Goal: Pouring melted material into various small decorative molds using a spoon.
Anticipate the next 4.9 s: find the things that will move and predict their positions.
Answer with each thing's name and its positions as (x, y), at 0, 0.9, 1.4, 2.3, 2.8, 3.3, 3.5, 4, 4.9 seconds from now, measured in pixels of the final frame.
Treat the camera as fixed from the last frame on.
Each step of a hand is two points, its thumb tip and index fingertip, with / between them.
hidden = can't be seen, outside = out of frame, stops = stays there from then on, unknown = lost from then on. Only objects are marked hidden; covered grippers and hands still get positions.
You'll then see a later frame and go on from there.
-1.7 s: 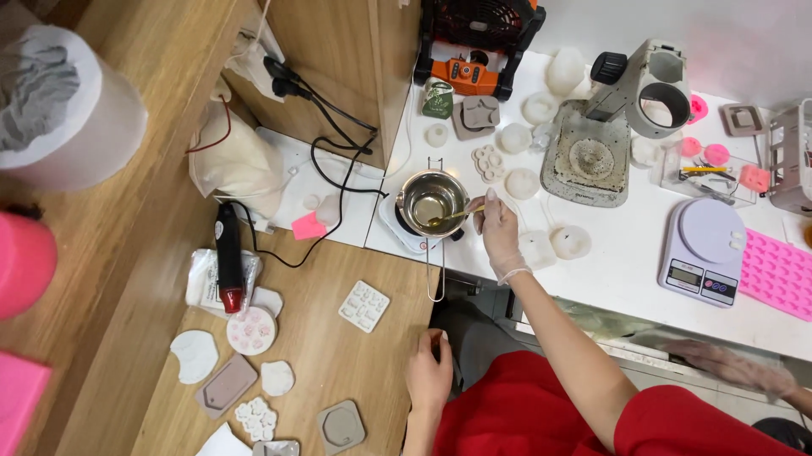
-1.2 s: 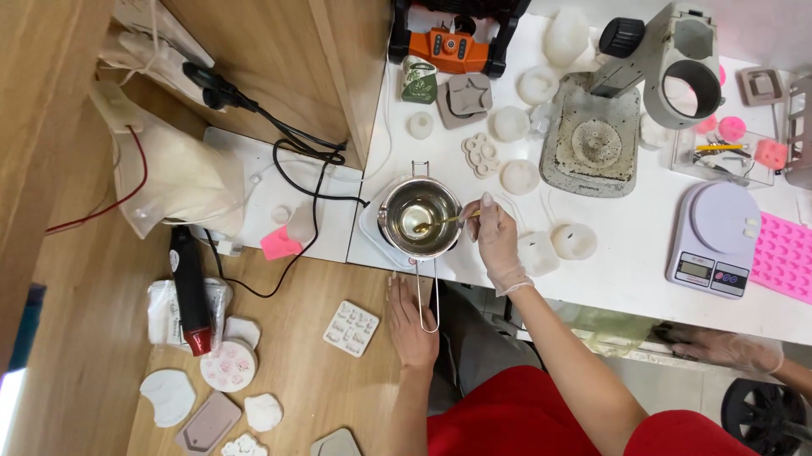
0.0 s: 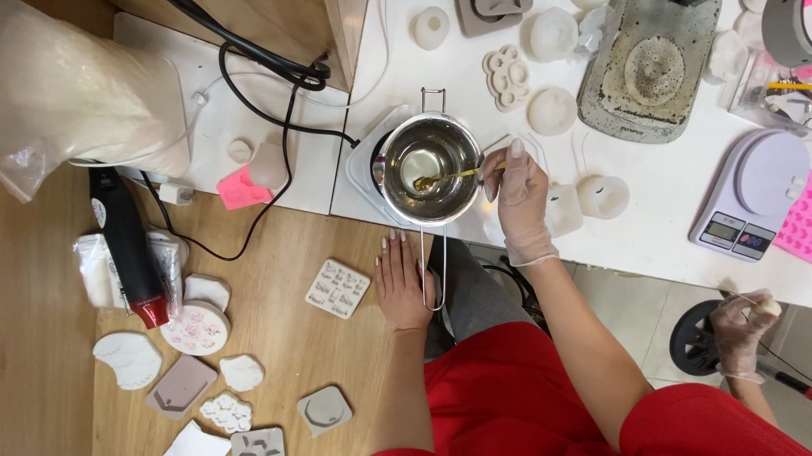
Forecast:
small gold spoon: (454, 175) (486, 176) (482, 183) (555, 165) (554, 172) (546, 172) (545, 174) (544, 174) (556, 170)
right hand: (521, 142)/(485, 175) (569, 136)/(523, 170) (563, 143)/(520, 176) (643, 153)/(594, 173) (633, 161)/(589, 178) (621, 152)/(579, 175) (617, 151)/(578, 174) (611, 147)/(577, 171) (627, 146)/(593, 167)

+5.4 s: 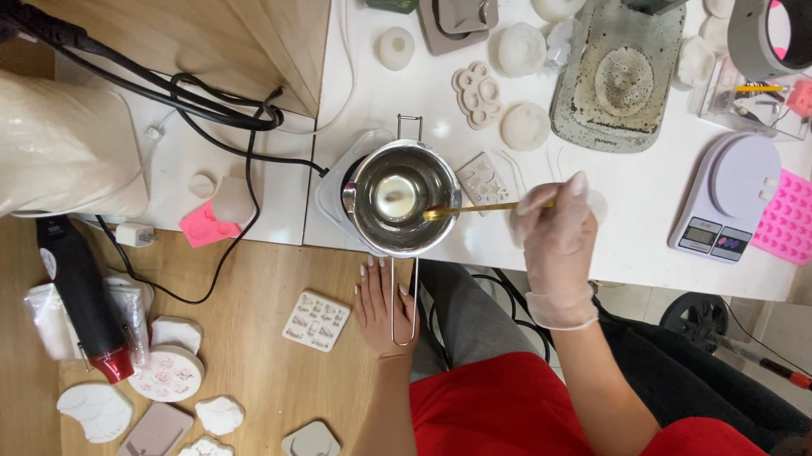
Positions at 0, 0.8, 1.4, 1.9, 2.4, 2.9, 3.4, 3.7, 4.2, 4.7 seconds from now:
small gold spoon: (482, 208) (432, 211) (442, 214) (549, 184) (534, 183) (530, 185) (528, 185) (527, 181) stops
right hand: (588, 180)/(530, 208) (488, 190)/(455, 216) (516, 173)/(476, 214) (647, 159)/(594, 191) (606, 151)/(567, 182) (594, 151)/(559, 182) (585, 147)/(556, 181) (579, 142)/(552, 175) (568, 139)/(545, 179) (569, 138)/(543, 178)

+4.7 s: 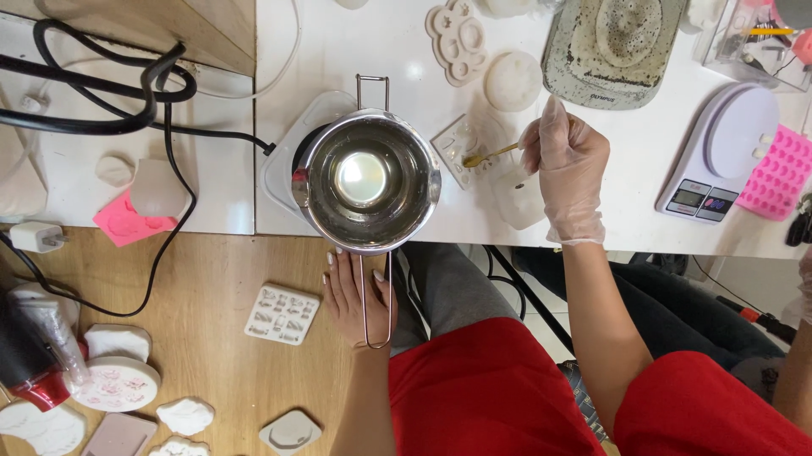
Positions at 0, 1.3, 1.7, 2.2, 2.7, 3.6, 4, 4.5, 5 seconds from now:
small gold spoon: (502, 151) (486, 156) (488, 161) (546, 141) (491, 138) (411, 181) (408, 182) (423, 180) (544, 136)
right hand: (555, 102)/(524, 149) (500, 133)/(506, 164) (510, 150)/(510, 184) (671, 108)/(613, 156) (619, 91)/(554, 137) (469, 148)/(433, 186) (467, 147)/(432, 187) (514, 122)/(469, 174) (653, 105)/(600, 140)

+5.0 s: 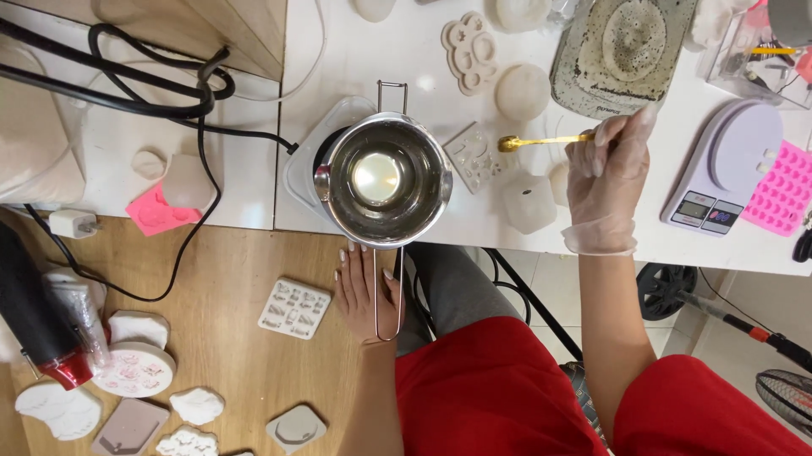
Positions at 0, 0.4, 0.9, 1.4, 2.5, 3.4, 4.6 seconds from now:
small gold spoon: (553, 141) (546, 146) (531, 144) (527, 144) (519, 136) (516, 133) (511, 140)
right hand: (660, 114)/(607, 146) (640, 126)/(589, 151) (611, 123)/(564, 146) (596, 114)/(554, 142) (565, 90)/(541, 127) (570, 87)/(535, 132) (556, 92)/(525, 142)

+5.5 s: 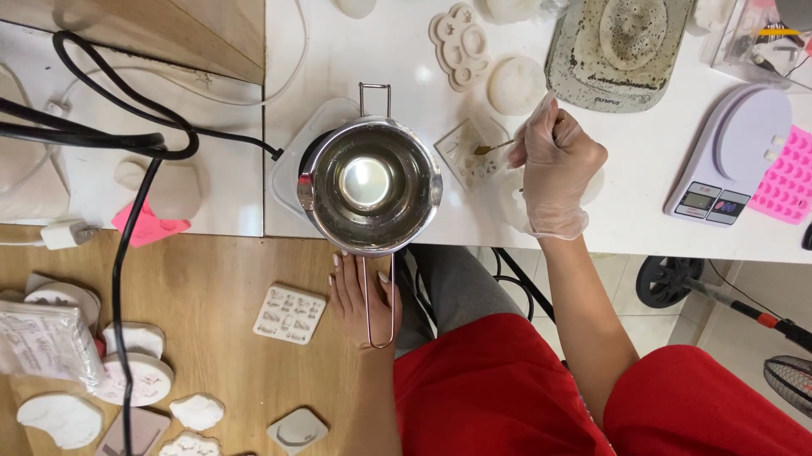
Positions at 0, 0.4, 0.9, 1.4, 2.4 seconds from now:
small gold spoon: (504, 143) (500, 142) (501, 145) (504, 143) (425, 183)
right hand: (550, 95)/(520, 148) (538, 100)/(515, 156) (539, 104)/(520, 159) (545, 105)/(524, 161) (499, 139)/(462, 178)

